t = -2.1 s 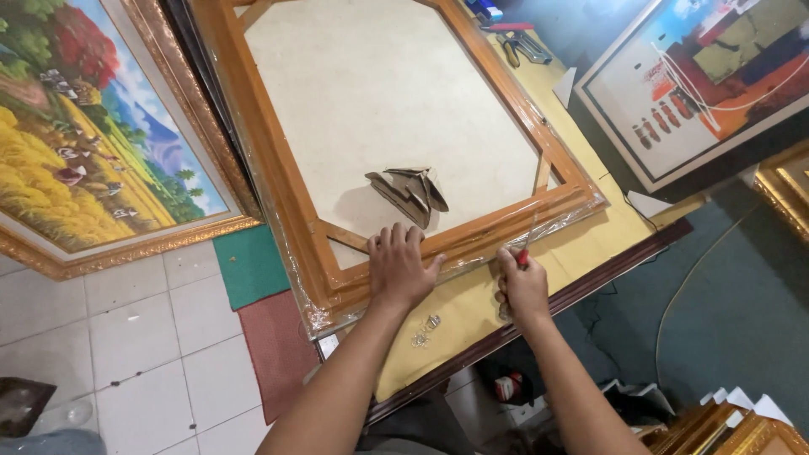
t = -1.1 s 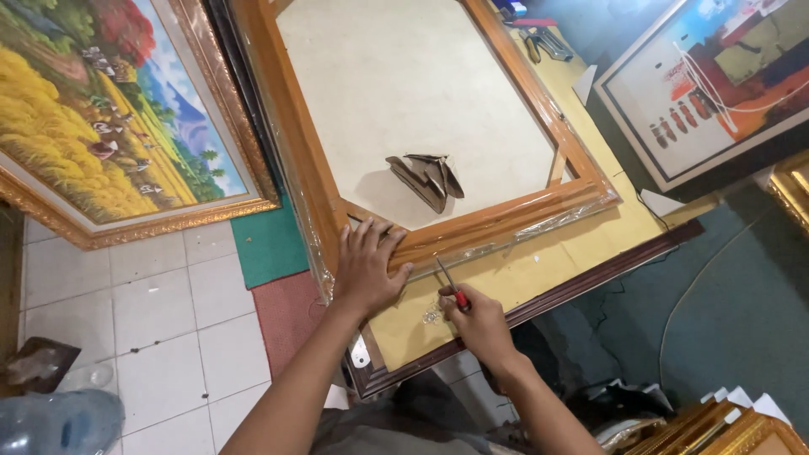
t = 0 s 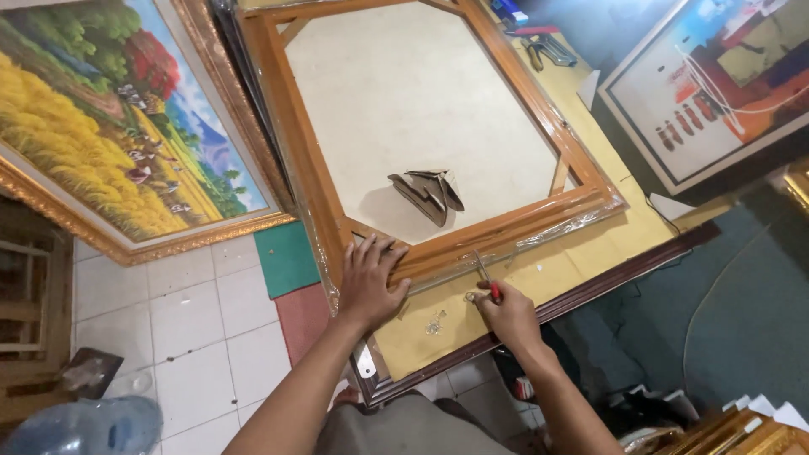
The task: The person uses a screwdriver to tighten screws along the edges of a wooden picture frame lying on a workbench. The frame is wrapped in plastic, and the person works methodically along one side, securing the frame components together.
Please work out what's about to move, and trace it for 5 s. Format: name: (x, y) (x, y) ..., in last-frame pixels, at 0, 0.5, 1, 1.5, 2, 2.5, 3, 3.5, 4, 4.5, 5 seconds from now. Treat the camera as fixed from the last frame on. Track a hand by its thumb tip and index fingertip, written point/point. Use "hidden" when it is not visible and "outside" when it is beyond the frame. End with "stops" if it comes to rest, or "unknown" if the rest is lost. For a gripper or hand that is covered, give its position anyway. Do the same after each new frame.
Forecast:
red-handled screwdriver: (492, 286) (456, 307) (453, 299) (451, 296) (445, 295) (443, 297) (445, 295) (471, 294) (454, 266) (440, 253) (448, 252)
left hand: (408, 284)/(408, 251) (427, 281)/(407, 243) (430, 270)/(411, 251) (428, 269)/(413, 252) (426, 271)/(411, 253) (426, 275)/(409, 252) (428, 276)/(409, 252) (427, 274)/(409, 249) (429, 272)/(409, 247) (429, 277)/(410, 245) (423, 278)/(409, 245)
right hand: (474, 299)/(478, 289) (447, 317)/(450, 291) (455, 306)/(452, 294) (449, 310)/(446, 291) (447, 317)/(445, 292) (439, 312)/(441, 289) (434, 303)/(442, 285) (462, 306)/(471, 318) (443, 276)/(447, 276) (432, 269)/(445, 273) (435, 275)/(442, 275)

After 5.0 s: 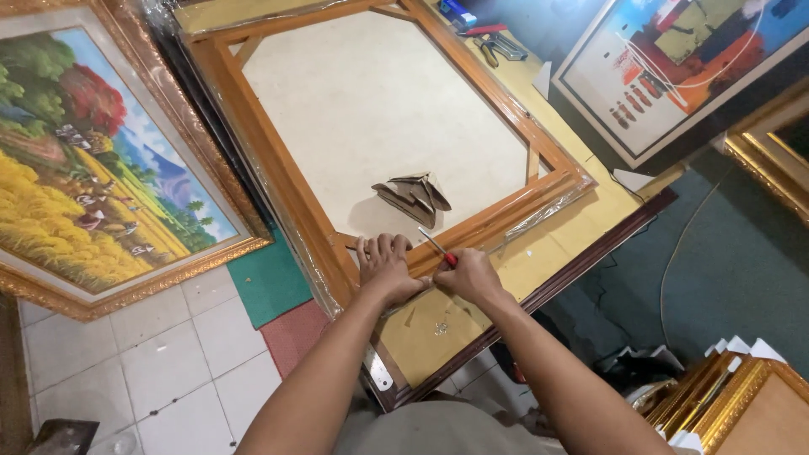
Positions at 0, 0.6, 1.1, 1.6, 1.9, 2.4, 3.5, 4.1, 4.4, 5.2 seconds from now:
red-handled screwdriver: (445, 254) (445, 261) (445, 262) (447, 257) (443, 257) (444, 257) (439, 306) (436, 310) (433, 312) (425, 304)
left hand: (427, 283)/(407, 253) (430, 283)/(406, 253) (431, 283)/(407, 253) (428, 282)/(407, 253) (427, 283)/(407, 253) (427, 280)/(408, 253) (413, 288)/(398, 251) (409, 284)/(401, 250) (407, 282)/(402, 252) (404, 279)/(400, 250)
right hand: (437, 277)/(443, 277) (441, 277)/(449, 280) (438, 278)/(449, 277) (437, 279)/(445, 276) (435, 279)/(446, 280) (436, 274)/(447, 278) (440, 330)/(438, 308) (448, 316)/(442, 303) (436, 327)/(434, 306) (422, 318)/(425, 303)

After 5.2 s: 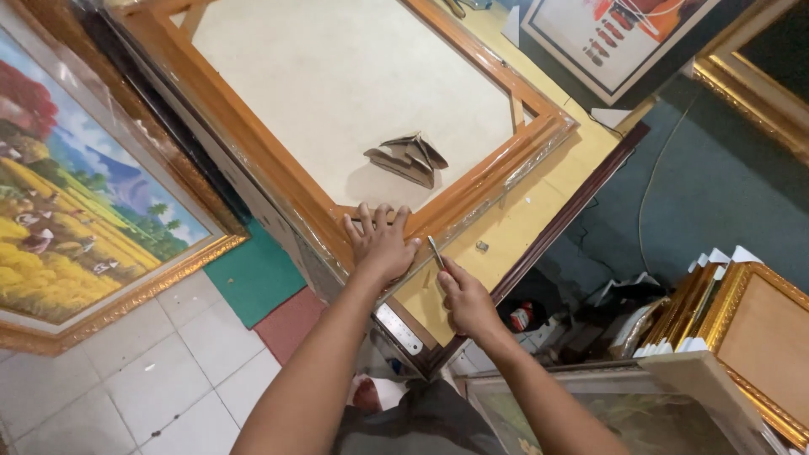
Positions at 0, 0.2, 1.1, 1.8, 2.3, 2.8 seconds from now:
red-handled screwdriver: (441, 263) (448, 272) (444, 276) (433, 238) (428, 229) (439, 241)
right hand: (442, 276)/(440, 262) (448, 282)/(447, 268) (452, 272)/(432, 272) (426, 253)/(425, 245) (428, 247)/(442, 245) (428, 257)/(439, 256)

